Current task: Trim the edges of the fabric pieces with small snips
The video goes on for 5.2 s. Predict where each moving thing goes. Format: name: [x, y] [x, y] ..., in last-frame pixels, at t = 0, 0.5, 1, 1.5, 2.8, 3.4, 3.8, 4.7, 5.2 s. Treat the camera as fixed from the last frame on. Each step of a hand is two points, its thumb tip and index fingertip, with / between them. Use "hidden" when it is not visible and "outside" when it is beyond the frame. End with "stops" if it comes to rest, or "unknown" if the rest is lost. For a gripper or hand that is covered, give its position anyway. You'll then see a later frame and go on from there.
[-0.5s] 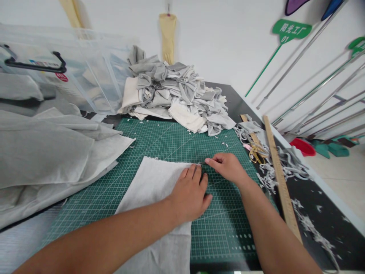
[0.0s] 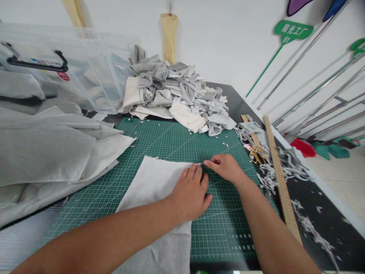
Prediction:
small thread snips: [204, 164] [203, 164] [204, 163] [202, 164] [204, 164] [202, 165] [200, 165] [199, 164] [196, 164]
right hand: [205, 161]/[213, 169] [203, 162]/[210, 168] [205, 161]/[212, 168] [203, 161]/[210, 168] [205, 162]/[214, 168] [204, 162]/[212, 168] [201, 162]/[209, 168] [200, 162]/[208, 168] [198, 162]/[205, 167]

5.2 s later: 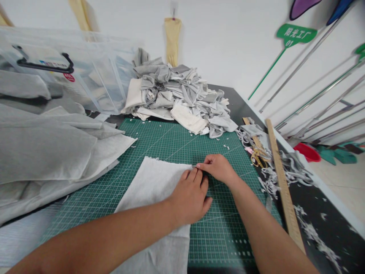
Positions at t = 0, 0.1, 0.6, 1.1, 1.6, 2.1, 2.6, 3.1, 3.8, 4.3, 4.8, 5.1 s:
small thread snips: [196, 166] [197, 166] [199, 167] [197, 166] [197, 166] [199, 163] [200, 162] [201, 162] [206, 164] [205, 166] stops
right hand: [198, 164]/[206, 169] [199, 164]/[207, 169] [199, 163]/[208, 169] [198, 164]/[206, 169] [199, 163]/[206, 169] [200, 159]/[209, 166] [202, 158]/[209, 166] [203, 159]/[209, 166] [208, 162]/[218, 171] [207, 164]/[217, 172] stops

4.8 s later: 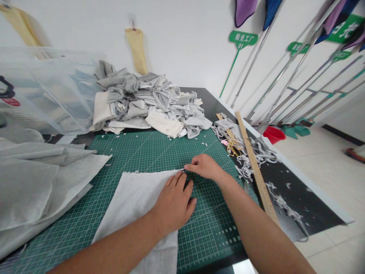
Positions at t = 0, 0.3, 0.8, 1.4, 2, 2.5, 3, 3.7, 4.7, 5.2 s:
small thread snips: [184, 168] [184, 168] [186, 167] [185, 168] [183, 168] [185, 167] [185, 168] [183, 168] [182, 165] [185, 156]
right hand: [185, 166]/[195, 171] [186, 165]/[195, 170] [187, 164]/[198, 169] [187, 165]/[197, 170] [183, 167]/[193, 171] [185, 165]/[194, 170] [186, 166]/[196, 170] [184, 166]/[193, 171] [183, 163]/[191, 169] [184, 155]/[190, 161]

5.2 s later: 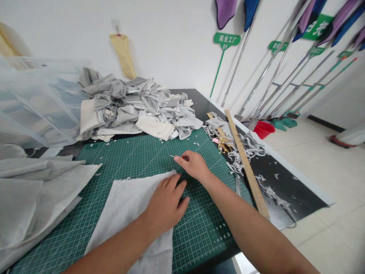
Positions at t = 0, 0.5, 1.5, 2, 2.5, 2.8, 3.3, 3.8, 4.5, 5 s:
light grey fabric piece: [132, 221] [132, 221] [150, 233] [163, 176] [155, 167] [152, 173] [114, 183] [28, 228] stops
cream fabric piece: [156, 127] [156, 127] [156, 127] [156, 127] [156, 127] [156, 127] [156, 127] [156, 127] [163, 133] [158, 205]
small thread snips: [176, 158] [179, 162] [172, 165] [193, 154] [175, 172] [177, 185] [190, 155] [187, 156] [187, 156] [182, 162]
left hand: [188, 194]/[189, 179] [134, 209]/[135, 187] [145, 144]/[144, 144] [113, 107]/[118, 106] [113, 189]/[118, 183] [113, 199]/[126, 180] [75, 234]/[83, 220] [112, 159]/[111, 145] [160, 133]/[158, 137] [146, 176]/[145, 175]
right hand: [175, 157]/[181, 161] [174, 164]/[179, 165] [170, 176]/[176, 177] [184, 162]/[189, 160] [182, 174]/[180, 171] [179, 195]/[181, 185] [180, 154]/[190, 159] [180, 155]/[188, 160] [181, 153]/[186, 159] [174, 161]/[174, 164]

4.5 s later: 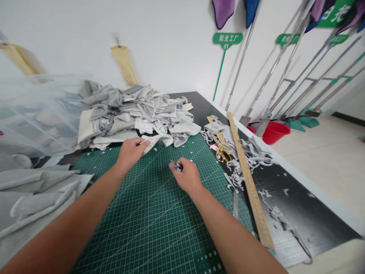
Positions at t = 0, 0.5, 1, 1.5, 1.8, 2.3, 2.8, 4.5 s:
cream fabric piece: [156, 141] [137, 224] [134, 222] [136, 205] [160, 187] [147, 193] [147, 189] [174, 180]
small thread snips: [178, 167] [170, 175] [148, 219] [168, 185] [189, 158] [175, 166] [175, 168] hidden
left hand: [151, 142]/[150, 146] [129, 190]/[130, 189] [127, 181]/[130, 180] [119, 180]/[126, 172] [127, 191]/[129, 173] [145, 225]/[149, 194] [137, 215]/[150, 198] [120, 193]/[127, 186]
right hand: [171, 164]/[177, 170] [161, 174]/[162, 177] [132, 240]/[134, 199] [154, 187]/[162, 186] [176, 162]/[180, 164] [165, 174]/[167, 170] [164, 167]/[167, 173] [197, 148]/[189, 162]

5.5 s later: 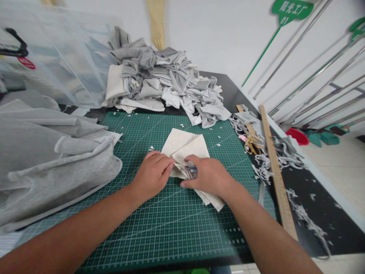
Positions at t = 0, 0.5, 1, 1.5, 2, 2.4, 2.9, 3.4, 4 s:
cream fabric piece: [191, 156] [181, 156] [183, 158] [185, 157] [182, 157] [188, 204] [187, 201] stops
small thread snips: [189, 170] [238, 141] [237, 138] [239, 142] [212, 157] [192, 169] [201, 157] [202, 156] [214, 148]
left hand: [171, 165]/[176, 166] [139, 136]/[140, 137] [152, 144]/[138, 125] [177, 180]/[183, 167] [170, 162]/[171, 144] [165, 158]/[166, 149] [172, 165]/[170, 150] [173, 166]/[166, 149] [181, 189]/[181, 166]
right hand: [183, 185]/[185, 162] [222, 141]/[224, 138] [220, 141]/[223, 137] [223, 139]/[226, 138] [186, 171]/[181, 168] [183, 171]/[189, 182] [194, 153]/[193, 151] [196, 155]/[201, 162] [206, 144]/[205, 150]

